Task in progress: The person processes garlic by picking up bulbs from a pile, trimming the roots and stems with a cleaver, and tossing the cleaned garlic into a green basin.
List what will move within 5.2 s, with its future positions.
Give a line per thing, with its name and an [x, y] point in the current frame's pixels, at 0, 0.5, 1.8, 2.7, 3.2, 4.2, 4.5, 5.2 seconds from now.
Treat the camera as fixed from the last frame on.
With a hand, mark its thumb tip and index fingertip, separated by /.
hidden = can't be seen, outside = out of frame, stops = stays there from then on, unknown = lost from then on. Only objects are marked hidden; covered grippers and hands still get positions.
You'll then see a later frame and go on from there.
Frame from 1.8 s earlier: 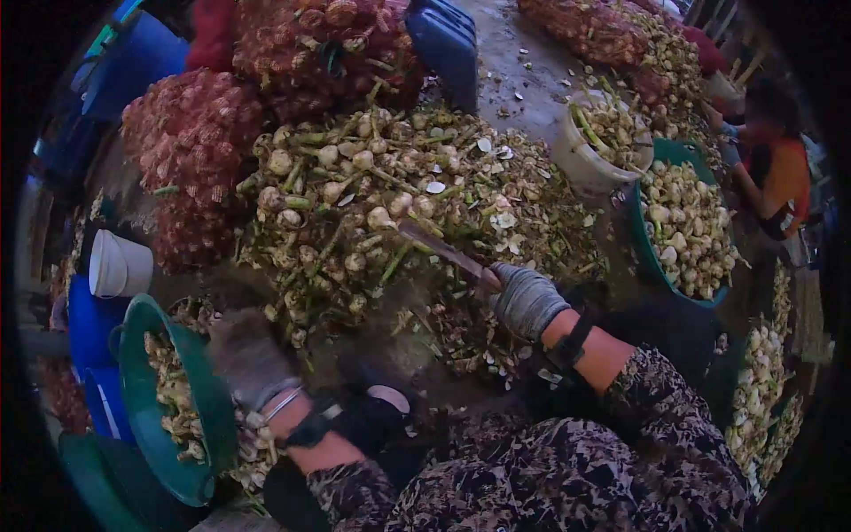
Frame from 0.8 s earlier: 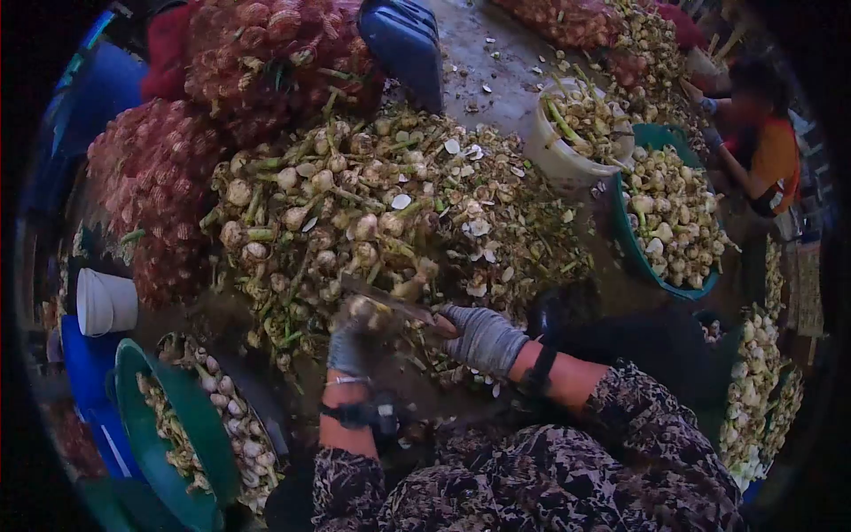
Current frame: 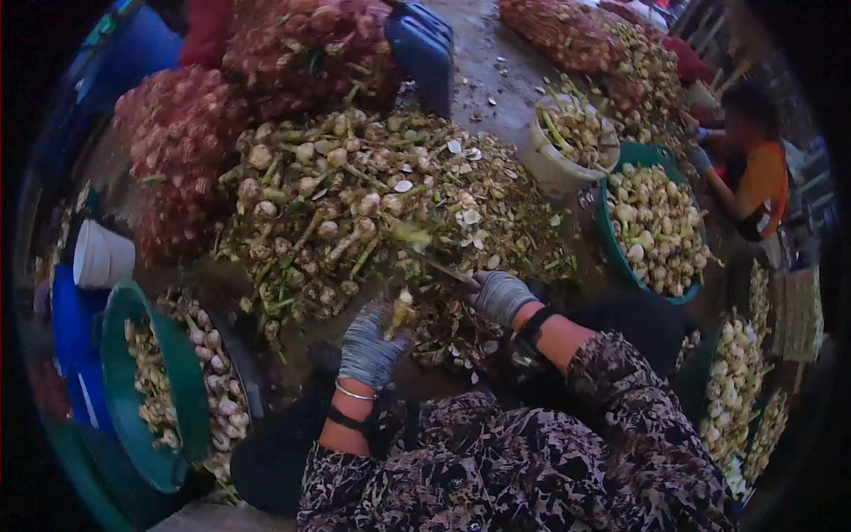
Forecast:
cleaver with wooden handle: [443, 271] [413, 248] [432, 227] [442, 193] [402, 252] [393, 349] [406, 297] [372, 296]
garlic bulb with stem: [399, 315] [382, 301] [209, 334] hidden hidden hidden hidden hidden
garlic bulb with stem: [364, 229] [364, 229] [364, 229] [384, 244] [401, 309] [392, 320] [381, 328] [400, 331]
left hand: [410, 326]/[393, 305] [382, 314]/[391, 296] [221, 340]/[236, 312] [370, 275]/[363, 260] [417, 322]/[406, 290] [384, 326]/[406, 313] [407, 333]/[386, 300] [400, 329]/[394, 303]
right hand: [473, 294]/[472, 282] [411, 294]/[411, 283] [468, 259]/[475, 253] [435, 235]/[442, 232] [437, 288]/[444, 273] [445, 323]/[442, 315] [450, 307]/[446, 298] [411, 331]/[410, 304]

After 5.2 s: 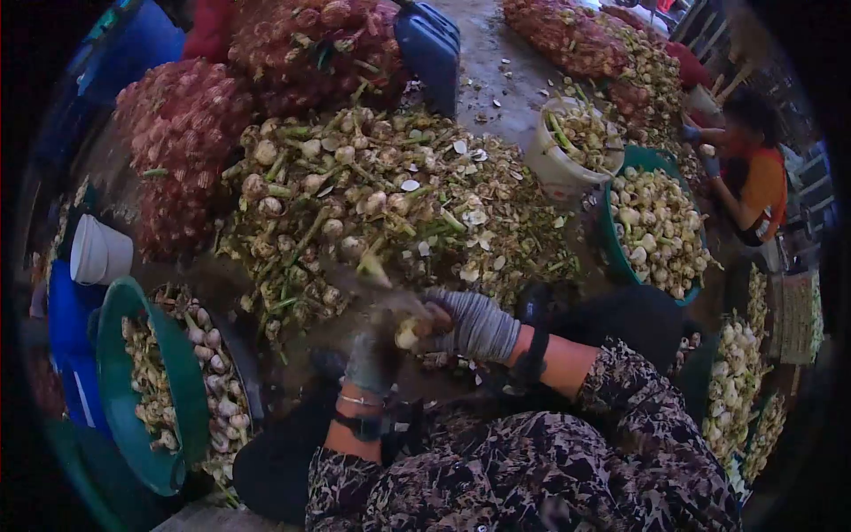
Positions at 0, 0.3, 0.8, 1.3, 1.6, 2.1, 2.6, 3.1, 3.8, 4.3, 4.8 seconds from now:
cleaver with wooden handle: [383, 295] [371, 336] [418, 243] [430, 224] [422, 231] [393, 261] [444, 257] [437, 255] [384, 345] [434, 224] [483, 171]
garlic bulb with stem: [410, 331] [399, 346] [131, 368] hidden hidden hidden hidden hidden hidden hidden hidden
garlic bulb with stem: [375, 203] [375, 203] [375, 203] [375, 203] [369, 203] [376, 298] [411, 308] [403, 288] [392, 310] [312, 309] hidden
left hand: [410, 328]/[403, 303] [415, 328]/[415, 320] [164, 349]/[169, 315] [374, 205]/[364, 195] [383, 218]/[378, 203] [388, 273]/[401, 271] [426, 310]/[417, 281] [420, 307]/[401, 263] [370, 306]/[395, 297] [318, 303]/[315, 289] [356, 208]/[353, 200]
right hand: [423, 331]/[422, 304] [442, 337]/[434, 319] [456, 274]/[461, 272] [455, 265]/[460, 255] [456, 270]/[459, 255] [450, 281]/[449, 267] [445, 284]/[454, 272] [436, 291]/[434, 300] [455, 323]/[452, 313] [473, 252]/[481, 253] [481, 223]/[481, 223]

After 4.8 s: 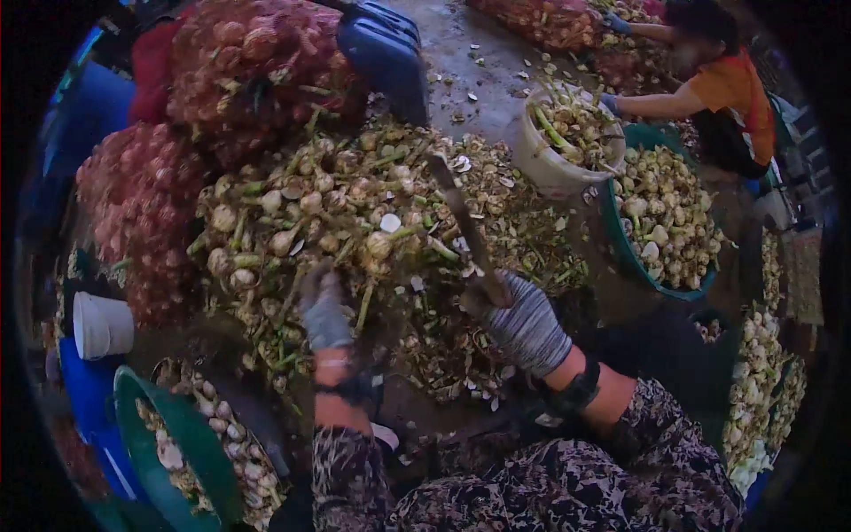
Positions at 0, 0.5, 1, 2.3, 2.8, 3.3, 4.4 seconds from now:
cleaver with wooden handle: [464, 223] [431, 268] [411, 338] [380, 429] [457, 300] [425, 264] [372, 388]
garlic bulb with stem: [379, 246] [402, 233] [395, 347] [396, 357] [341, 418] hidden hidden
left hand: [329, 273]/[325, 262] [390, 237]/[390, 222] [411, 355]/[410, 339] [396, 378]/[394, 359] [339, 422]/[306, 401] [349, 312]/[348, 303] [400, 358]/[400, 335]
right hand: [470, 295]/[470, 288] [463, 321]/[467, 305] [472, 341]/[475, 329] [453, 408]/[448, 395] [480, 334]/[481, 320] [448, 319]/[462, 310] [438, 378]/[438, 365]

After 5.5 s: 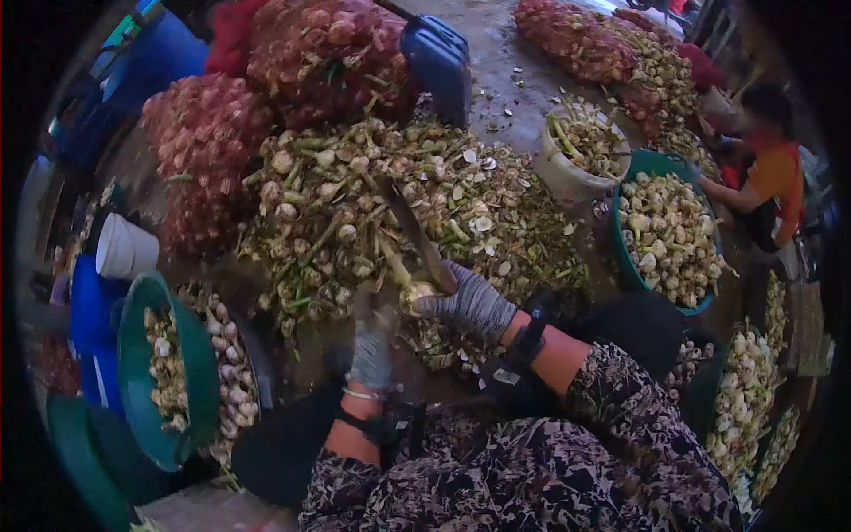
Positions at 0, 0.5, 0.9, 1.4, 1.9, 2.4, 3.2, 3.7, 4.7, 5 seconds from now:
cleaver with wooden handle: [414, 233] [373, 309] [428, 269] [407, 257] [382, 282] [384, 327] [434, 242] [389, 290] [420, 242] [423, 245]
garlic bulb with stem: [420, 295] [392, 322] [153, 342] hidden hidden hidden hidden hidden hidden hidden
garlic bulb with stem: hidden hidden hidden [350, 234] [399, 264] [400, 299] [417, 314] [414, 326] hidden hidden
left hand: [396, 304]/[391, 279] [397, 320]/[405, 307] [209, 319]/[203, 307] [354, 227]/[330, 227] [398, 274]/[406, 263] [410, 321]/[421, 302] [437, 335]/[423, 300] [416, 316]/[426, 298] [289, 235]/[307, 230] [358, 222]/[350, 234]
right hand: [416, 305]/[417, 279] [443, 319]/[441, 305] [455, 294]/[457, 284] [442, 286]/[450, 278] [439, 287]/[444, 280] [459, 328]/[448, 313] [449, 295]/[453, 281] [427, 338]/[427, 297] [447, 279]/[455, 273] [448, 275]/[454, 269]

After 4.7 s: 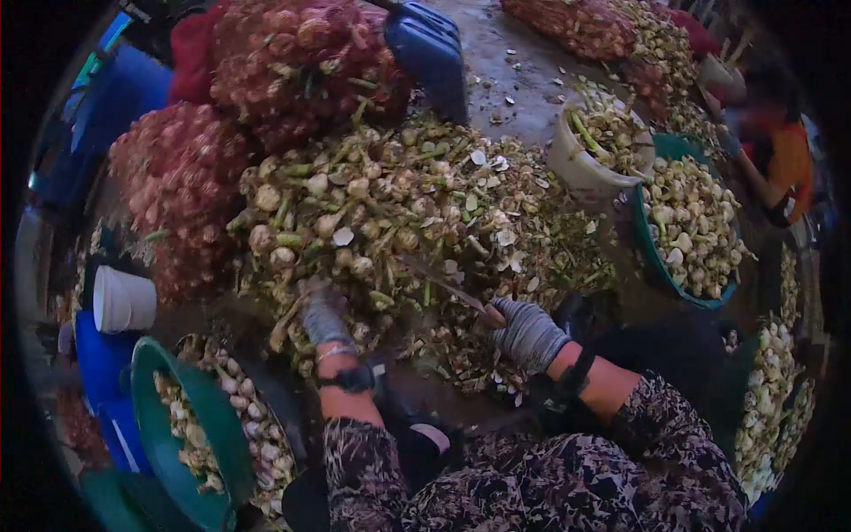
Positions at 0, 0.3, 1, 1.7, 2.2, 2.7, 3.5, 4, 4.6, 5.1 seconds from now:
cleaver with wooden handle: [448, 286] [452, 286] [477, 305] [475, 306] [429, 388] [470, 278] [439, 274] [396, 347] [427, 382] [450, 304]
garlic bulb with stem: hidden [360, 260] [430, 363] [447, 353] [436, 342] [205, 438] hidden hidden hidden hidden
garlic bulb with stem: hidden hidden hidden hidden hidden hidden [349, 258] [393, 318] [419, 353] [397, 363]
left hand: [291, 287]/[310, 275] [364, 249]/[357, 262] [438, 352]/[437, 335] [457, 374]/[447, 332] [428, 348]/[435, 329] [252, 419]/[243, 386] [350, 243]/[352, 261] [372, 315]/[381, 308] [440, 361]/[425, 339] [424, 362]/[391, 339]
right hand: [486, 327]/[493, 316] [486, 321]/[490, 310] [503, 328]/[508, 315] [482, 343]/[490, 333] [504, 379]/[505, 363] [516, 315]/[520, 302] [479, 316]/[486, 303] [464, 353]/[466, 338] [490, 373]/[484, 359] [502, 340]/[501, 323]

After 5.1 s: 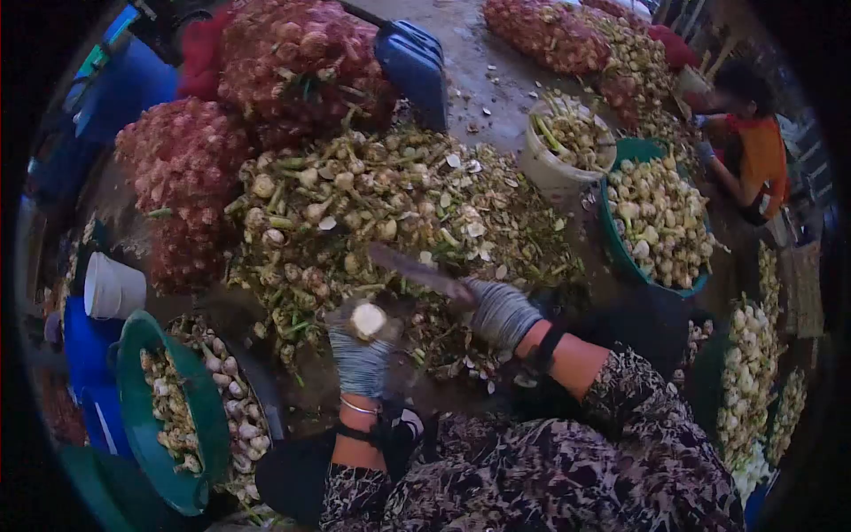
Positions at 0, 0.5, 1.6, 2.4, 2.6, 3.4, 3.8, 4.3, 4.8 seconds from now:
cleaver with wooden handle: [418, 271] [384, 308] [440, 253] [383, 333] [385, 347] [406, 260] [375, 323] [423, 301] [396, 286]
garlic bulb with stem: [368, 321] [390, 340] hidden hidden hidden hidden hidden hidden hidden
garlic bulb with stem: hidden hidden [364, 263] [396, 318] [394, 325] [416, 324] [412, 335] [416, 323] [389, 311]
left hand: [393, 321]/[364, 299] [373, 328]/[398, 317] [372, 282]/[374, 273] [402, 329]/[411, 314] [388, 333]/[404, 324] [417, 317]/[415, 303] [419, 327]/[429, 319] [431, 333]/[425, 308] [405, 327]/[403, 303]
right hand: [464, 304]/[464, 291] [426, 338]/[427, 321] [441, 284]/[448, 279] [458, 345]/[447, 323] [461, 350]/[449, 337] [424, 315]/[422, 306] [428, 349]/[427, 321] [424, 309]/[433, 289] [435, 322]/[437, 305]

